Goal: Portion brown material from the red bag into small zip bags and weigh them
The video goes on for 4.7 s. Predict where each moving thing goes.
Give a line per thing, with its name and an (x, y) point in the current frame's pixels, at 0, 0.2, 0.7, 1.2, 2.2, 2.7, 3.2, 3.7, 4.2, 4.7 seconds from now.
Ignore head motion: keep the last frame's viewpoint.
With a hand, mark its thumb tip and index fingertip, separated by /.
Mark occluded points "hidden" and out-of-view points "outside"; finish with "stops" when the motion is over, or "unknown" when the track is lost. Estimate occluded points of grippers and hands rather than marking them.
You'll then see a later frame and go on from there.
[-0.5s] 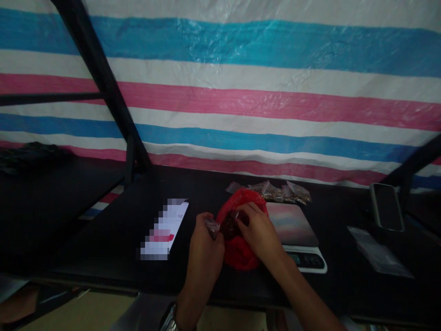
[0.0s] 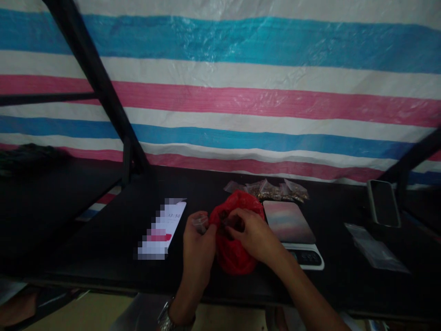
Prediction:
red plastic bag: (236, 234) (236, 233) (237, 237) (239, 243) (238, 247) (237, 221) (230, 221) (236, 217) (240, 217) (237, 217)
small zip bag of brown material: (201, 225) (197, 225) (204, 230) (201, 228) (215, 225) (245, 252) (226, 243) (216, 242) (210, 234) (198, 229)
small clear plastic scoop: (228, 222) (232, 224) (232, 231) (234, 228) (232, 205) (234, 210) (235, 215) (235, 213) (230, 218) (228, 221)
left hand: (213, 224)/(206, 214) (210, 225)/(203, 214) (216, 227)/(211, 221) (215, 221)/(207, 214) (222, 220)/(214, 209) (254, 239)/(249, 236) (235, 231)/(232, 230) (225, 226)/(215, 222) (217, 228)/(211, 227) (209, 226)/(202, 222)
right hand: (230, 228)/(227, 223) (234, 231)/(229, 226) (237, 236)/(230, 231) (234, 232)/(232, 229) (235, 218)/(230, 204) (235, 214)/(229, 207) (236, 219)/(230, 213) (237, 218)/(233, 211) (232, 224)/(228, 217) (228, 227)/(226, 221)

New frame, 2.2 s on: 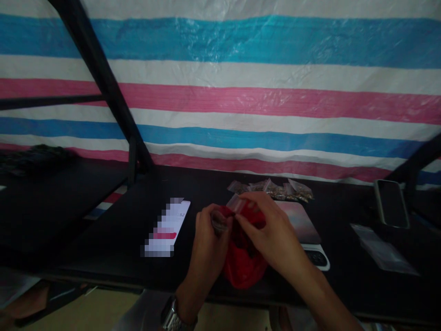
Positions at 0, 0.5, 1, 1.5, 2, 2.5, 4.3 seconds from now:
red plastic bag: (243, 246) (241, 221) (234, 221) (240, 216) (244, 216) (241, 217) (233, 219)
small zip bag of brown material: (219, 224) (250, 252) (231, 242) (221, 241) (214, 233) (202, 228) (197, 224)
small clear plastic scoop: (236, 204) (238, 210) (239, 214) (238, 213) (234, 217) (232, 220) (225, 224)
left hand: (226, 219)/(218, 208) (258, 238)/(254, 236) (239, 231)/(236, 230) (229, 225)/(219, 222) (221, 228)/(215, 226) (214, 225)/(206, 221) (215, 220)/(207, 212)
right hand: (240, 217)/(234, 203) (239, 214)/(233, 207) (240, 218)/(234, 213) (241, 218)/(236, 211) (236, 224)/(232, 217) (232, 226)/(230, 220) (224, 229)/(223, 223)

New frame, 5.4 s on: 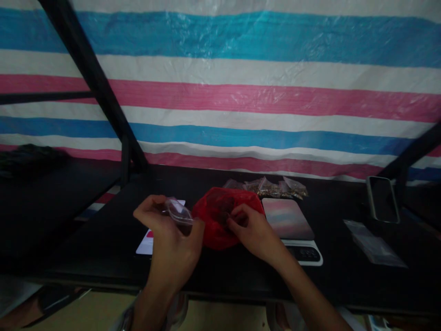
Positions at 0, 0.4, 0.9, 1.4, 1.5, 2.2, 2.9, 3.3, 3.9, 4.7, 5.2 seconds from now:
small zip bag of brown material: (179, 216) (220, 213) (223, 215) (195, 216) (201, 219) (206, 220) (204, 220) (215, 219) (214, 218) (227, 217) (233, 233)
small clear plastic scoop: (227, 215) (236, 205) (227, 203) (229, 209) (230, 207) (224, 215) (227, 222) (221, 207) hidden hidden hidden
left hand: (201, 212)/(172, 203) (226, 209)/(225, 199) (228, 216)/(224, 196) (208, 208)/(202, 195) (212, 214)/(207, 200) (210, 218)/(207, 205) (208, 217)/(204, 204) (216, 218)/(212, 201) (220, 218)/(207, 196) (220, 204)/(227, 205) (228, 213)/(234, 231)
right hand: (228, 220)/(229, 219) (240, 202)/(243, 202) (232, 213)/(225, 200) (234, 212)/(227, 205) (234, 209)/(228, 203) (230, 220)/(223, 213) (232, 219)/(228, 219) (227, 211)/(223, 202) (230, 212)/(227, 208) (237, 199)/(234, 202) (233, 210)/(231, 210)

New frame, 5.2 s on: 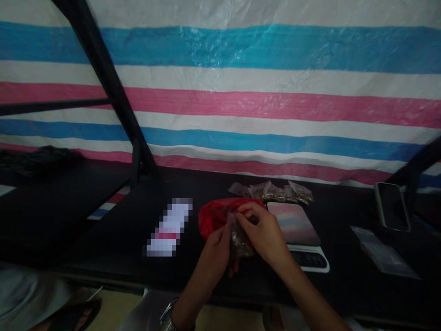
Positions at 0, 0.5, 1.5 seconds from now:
small zip bag of brown material: (239, 236) (236, 234) (238, 219)
left hand: (234, 216)/(239, 235) (234, 217)/(233, 228) (229, 218)/(238, 214)
right hand: (239, 213)/(237, 213) (237, 214)/(235, 214) (249, 212)/(246, 217)

